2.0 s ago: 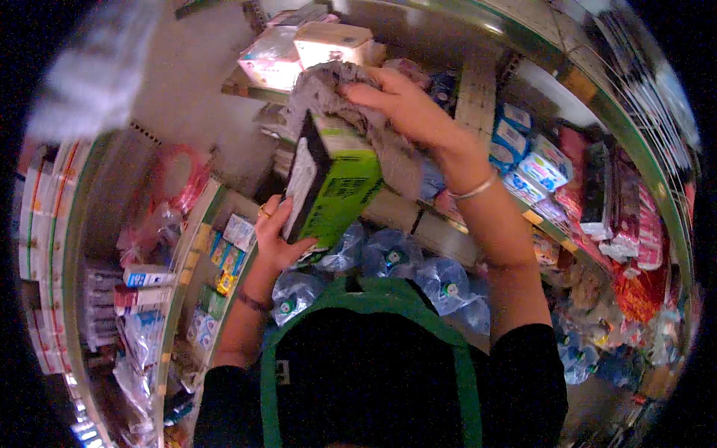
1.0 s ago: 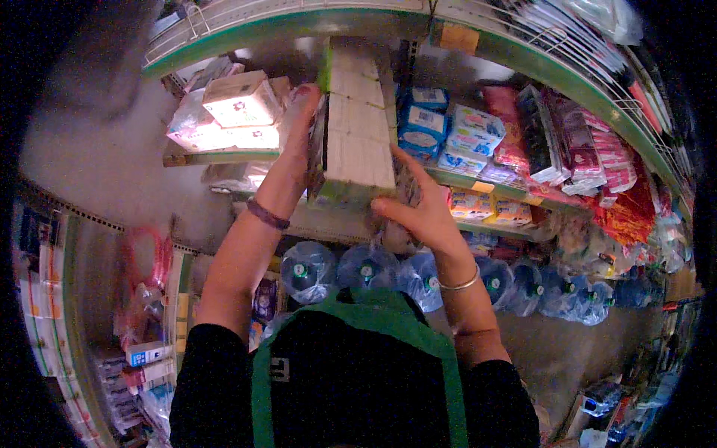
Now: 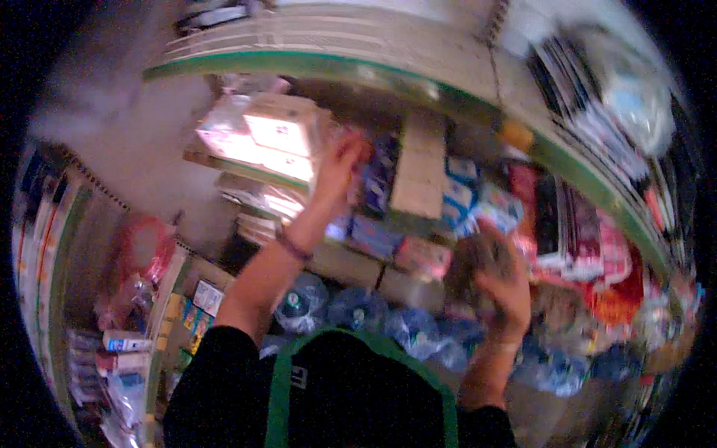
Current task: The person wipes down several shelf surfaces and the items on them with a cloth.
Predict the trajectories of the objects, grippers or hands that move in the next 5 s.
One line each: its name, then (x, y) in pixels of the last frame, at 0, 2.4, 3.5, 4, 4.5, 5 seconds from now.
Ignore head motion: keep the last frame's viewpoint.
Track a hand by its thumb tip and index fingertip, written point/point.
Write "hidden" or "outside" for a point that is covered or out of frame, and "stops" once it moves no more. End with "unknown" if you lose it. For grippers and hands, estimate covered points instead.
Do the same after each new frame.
grey-brown cleaning cloth: (476, 269) (223, 287) (253, 274) (268, 289) (282, 303) (293, 314)
floppy green and black tissue bag: hidden outside (236, 224) (257, 261) (319, 268) (377, 298)
slim green and black tissue pack: hidden outside (281, 275) (288, 308) (306, 321) (341, 333)
left hand: (359, 147)/(364, 141) (203, 282)/(216, 270) (239, 261)/(246, 237) (272, 302)/(284, 288) (288, 326)/(295, 306) (297, 337)/(309, 311)
right hand: (470, 279)/(479, 225) outside (302, 238)/(298, 227) (305, 271)/(296, 253) (354, 300)/(354, 286) (440, 326)/(439, 307)

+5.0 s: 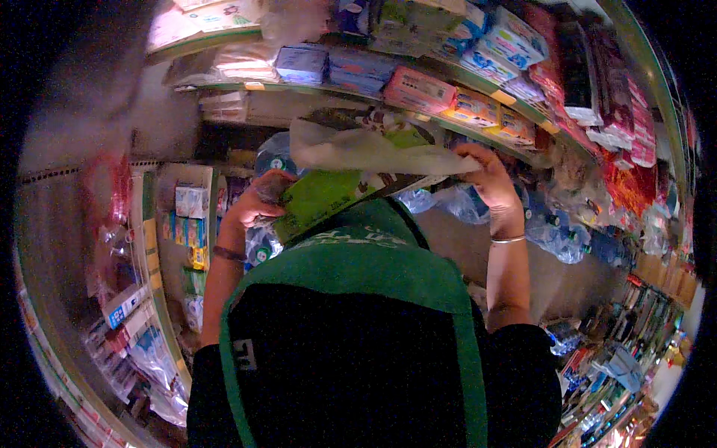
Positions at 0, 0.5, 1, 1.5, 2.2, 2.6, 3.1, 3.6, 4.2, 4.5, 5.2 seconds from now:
grey-brown cleaning cloth: (272, 188) (274, 184) (273, 180) (262, 184) (247, 189) (265, 176) (294, 166) (300, 135) (348, 118) (350, 157) (321, 135)
floppy green and black tissue bag: (375, 143) (501, 191) (614, 72) (584, 80) (561, 58) stops
slim green and black tissue pack: (336, 196) (351, 174) (366, 162) (331, 155) (328, 151) (356, 132) (352, 127) (368, 153) (349, 188) (346, 114) (359, 158)
left hand: (283, 217)/(292, 179) (278, 209)/(289, 173) (277, 205)/(291, 166) (268, 219)/(272, 181) (260, 210)/(262, 170) (285, 197)/(270, 156) (325, 181)/(308, 123) (309, 132)/(299, 104) (364, 148)/(366, 94) (356, 197)/(372, 162) (336, 158)/(334, 123)
right hand: (459, 175)/(455, 150) (513, 189)/(513, 176) (623, 106)/(623, 98) (590, 95)/(620, 102) (413, 141)/(380, 114) (427, 135)/(406, 115) (371, 142)/(371, 128) (382, 173)/(383, 153) (368, 143)/(358, 130) (394, 124)/(363, 115) (387, 129)/(348, 122)

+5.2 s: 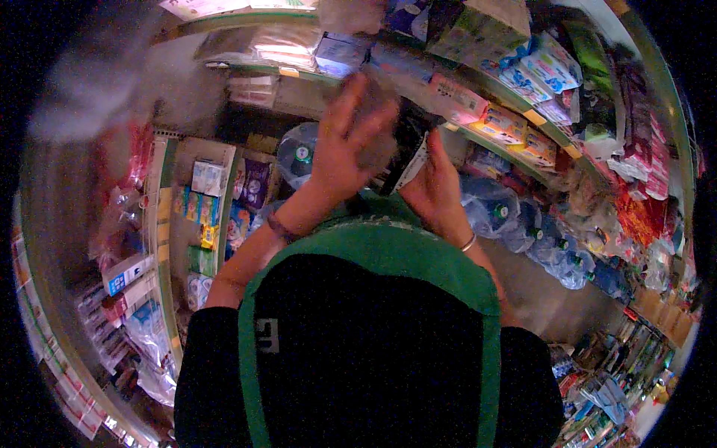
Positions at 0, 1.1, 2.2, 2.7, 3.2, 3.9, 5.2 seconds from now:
grey-brown cleaning cloth: (372, 123) (392, 126) (349, 134) (379, 125) hidden hidden (374, 114)
slim green and black tissue pack: (406, 151) (389, 184) (407, 152) (413, 146) (419, 121) (390, 144) (390, 177)
left hand: (382, 148)/(388, 113) (402, 126)/(396, 107) (340, 92)/(344, 94) (395, 126)/(392, 99) (340, 118)/(330, 88) (380, 138)/(383, 117) (383, 154)/(381, 145)
right hand: (437, 128)/(399, 115) (401, 157)/(402, 165) (449, 129)/(440, 120) (429, 126)/(423, 110) (468, 113)/(452, 96) (403, 116)/(390, 107) (378, 119)/(369, 100)

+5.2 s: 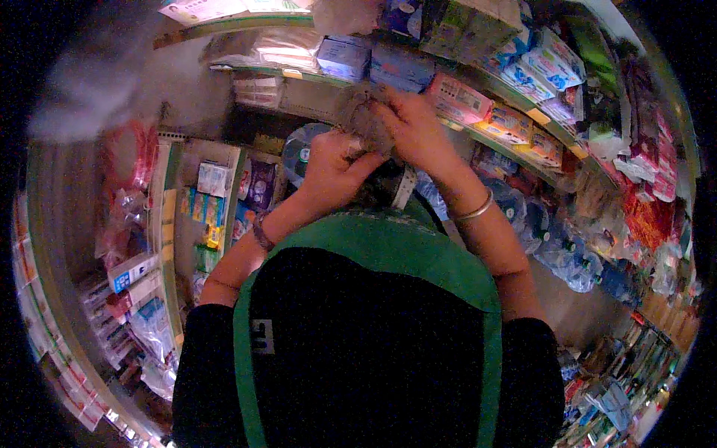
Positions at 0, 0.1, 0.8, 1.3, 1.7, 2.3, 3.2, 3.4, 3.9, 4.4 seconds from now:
grey-brown cleaning cloth: (367, 118) (384, 115) (375, 146) (378, 139) (408, 113) (417, 99) (269, 127) (229, 91) (376, 132) (344, 122)
slim green and black tissue pack: (383, 181) (384, 178) (362, 108) (336, 124) (325, 126) (344, 146) (214, 102) (263, 158) (225, 117) (233, 111)
left hand: (376, 159)/(375, 149) (378, 162)/(379, 149) (328, 89)/(358, 91) (301, 100)/(331, 97) (279, 97)/(310, 91) (295, 109)/(328, 98) (208, 71)/(256, 9) (215, 70)/(262, 2) (183, 71)/(182, 18) (185, 73)/(191, 26)
right hand: (371, 123)/(363, 104) (378, 126)/(373, 110) (392, 136)/(402, 82) (409, 117)/(407, 93) (420, 141)/(425, 93) (417, 92)/(407, 80) (306, 169)/(273, 129) (231, 134)/(195, 82) (373, 124)/(367, 103) (337, 142)/(342, 103)

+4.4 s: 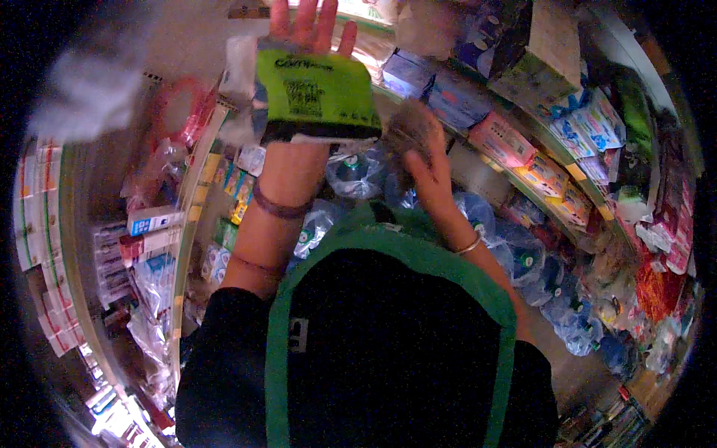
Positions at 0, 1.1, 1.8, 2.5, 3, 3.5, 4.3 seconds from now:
grey-brown cleaning cloth: (408, 132) (364, 28) (356, 176) (374, 21) (346, 150) (346, 121) (429, 117)
slim green and black tissue pack: (314, 92) (353, 124) (350, 80) (362, 89) (336, 53) (340, 68) (350, 86)
left hand: (278, 43)/(296, 2) (321, 94)/(350, 87) (310, 57)/(343, 49) (333, 72)/(357, 68) (307, 50)/(331, 42) (310, 64)/(325, 49) (314, 59)/(336, 51)
right hand: (399, 148)/(410, 115) outside (384, 189)/(363, 176) outside (376, 143)/(355, 120) (382, 148)/(359, 133) (431, 110)/(445, 84)

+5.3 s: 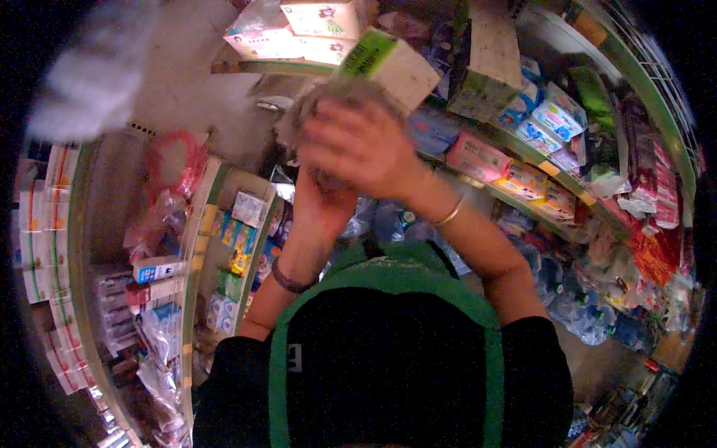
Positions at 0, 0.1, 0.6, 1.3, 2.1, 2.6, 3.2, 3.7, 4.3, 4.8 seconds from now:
grey-brown cleaning cloth: (330, 118) (375, 42) (357, 66) (358, 104) hidden hidden (357, 174) (361, 145) (362, 226) (371, 211)
slim green and black tissue pack: (381, 69) (338, 115) (318, 105) (305, 159) (329, 143) (352, 122) (339, 94) (489, 168) (582, 244) (638, 144)
left hand: (307, 151)/(322, 136) (305, 148)/(326, 135) (302, 155)/(323, 140) (283, 161)/(284, 149) (333, 148)/(328, 132) (296, 151)/(286, 132) (335, 204)/(343, 187) (361, 182)/(366, 155) (349, 195)/(355, 198) (361, 188)/(361, 186)
right hand: (337, 152)/(315, 144) (377, 66)/(366, 46) (365, 49)/(366, 15) (359, 98)/(345, 94) (339, 115)/(335, 116) (362, 70)/(359, 69) (356, 57)/(349, 56) (343, 122)/(341, 107) (628, 242)/(619, 226) (670, 193)/(668, 190)

